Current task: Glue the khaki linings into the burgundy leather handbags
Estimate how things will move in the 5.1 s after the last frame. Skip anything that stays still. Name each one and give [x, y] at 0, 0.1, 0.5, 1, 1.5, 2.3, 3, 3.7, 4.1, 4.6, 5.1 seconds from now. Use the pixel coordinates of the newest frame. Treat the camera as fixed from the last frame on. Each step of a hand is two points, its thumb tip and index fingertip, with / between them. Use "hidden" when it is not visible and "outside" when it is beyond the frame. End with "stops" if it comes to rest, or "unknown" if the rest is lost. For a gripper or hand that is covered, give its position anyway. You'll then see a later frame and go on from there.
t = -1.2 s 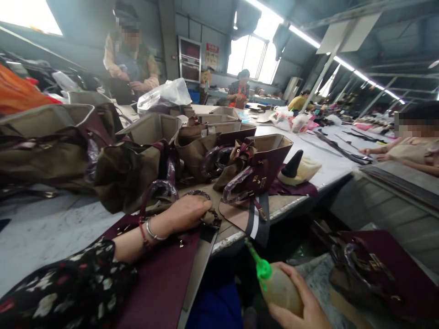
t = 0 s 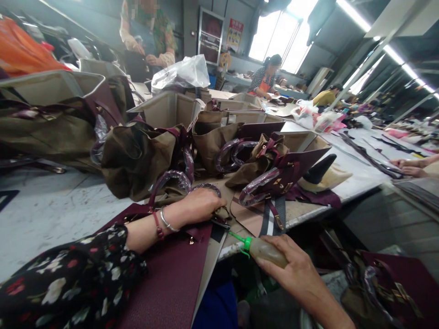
burgundy handbag with khaki lining: [171, 270] [171, 270] [171, 273] [171, 274] [171, 274] [170, 275] [170, 279] [169, 278] [170, 279] [168, 281] [163, 284]
glue bottle with green nozzle: [266, 252] [265, 253] [265, 253] [266, 260] [260, 263] [263, 250] [263, 261] [265, 260] [259, 266] [252, 288] outside
right hand: [261, 259]/[259, 243] [260, 259]/[258, 245] [262, 258]/[258, 249] [263, 261]/[257, 252] [257, 268]/[250, 255] [261, 253]/[256, 240] [259, 269]/[254, 252] [261, 267]/[255, 251] [255, 271]/[249, 255] [250, 297]/[240, 277] outside/[228, 322]

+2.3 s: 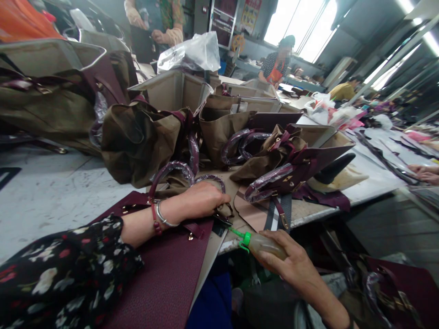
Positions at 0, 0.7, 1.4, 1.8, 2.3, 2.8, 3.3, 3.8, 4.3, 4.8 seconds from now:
burgundy handbag with khaki lining: [169, 265] [169, 269] [168, 268] [168, 269] [167, 270] [162, 273] [164, 269] [163, 273] stops
glue bottle with green nozzle: [265, 248] [265, 260] [267, 259] [260, 264] [251, 285] outside [265, 267] [256, 287] [251, 312] [251, 318]
right hand: [263, 251]/[259, 237] [260, 267]/[255, 249] [263, 265]/[257, 248] [256, 269]/[250, 252] [249, 294]/[240, 272] outside/[225, 316] [263, 272]/[258, 254] [251, 293]/[245, 268] [248, 322]/[238, 293] [247, 328]/[239, 297]

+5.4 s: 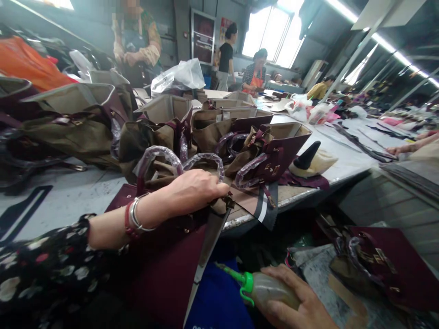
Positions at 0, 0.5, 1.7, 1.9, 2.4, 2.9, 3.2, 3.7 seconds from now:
burgundy handbag with khaki lining: [175, 247] [183, 213] [191, 194] [191, 195] [186, 198] [182, 201] stops
glue bottle with green nozzle: [272, 292] [273, 268] [254, 235] [251, 235] [253, 238] [252, 238] [249, 231] [247, 241]
left hand: [212, 190]/[215, 193] [218, 161]/[217, 164] [221, 180]/[218, 181] [221, 182]/[216, 186] [215, 185]/[214, 190] [210, 189]/[212, 195] [209, 190]/[212, 195] [208, 191]/[209, 197]
right hand: [272, 304]/[259, 277] [273, 273]/[263, 254] [249, 235]/[249, 225] [247, 236]/[247, 225] [248, 239]/[246, 228] [247, 240]/[246, 228] [245, 233]/[245, 221] [243, 245]/[241, 233]

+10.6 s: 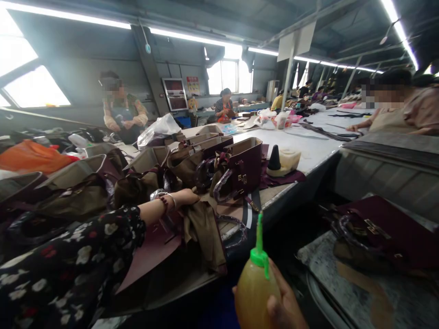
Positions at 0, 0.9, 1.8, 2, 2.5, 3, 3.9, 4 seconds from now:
burgundy handbag with khaki lining: [168, 247] [167, 255] [171, 254] [172, 259] [171, 269] [172, 271] stops
glue bottle with green nozzle: [257, 294] [218, 231] [246, 269] [256, 284] [255, 283] [252, 278] [241, 304] [248, 285]
left hand: [201, 200]/[197, 201] [206, 245]/[217, 212] [208, 217]/[204, 217] [213, 220]/[204, 216] [216, 221]/[209, 214] unknown
right hand: [270, 304]/[252, 263] [227, 225]/[223, 218] [245, 269]/[245, 252] [245, 287]/[249, 264] [247, 290]/[246, 263] [244, 280]/[245, 263] [235, 301]/[234, 280] [237, 293]/[237, 274]

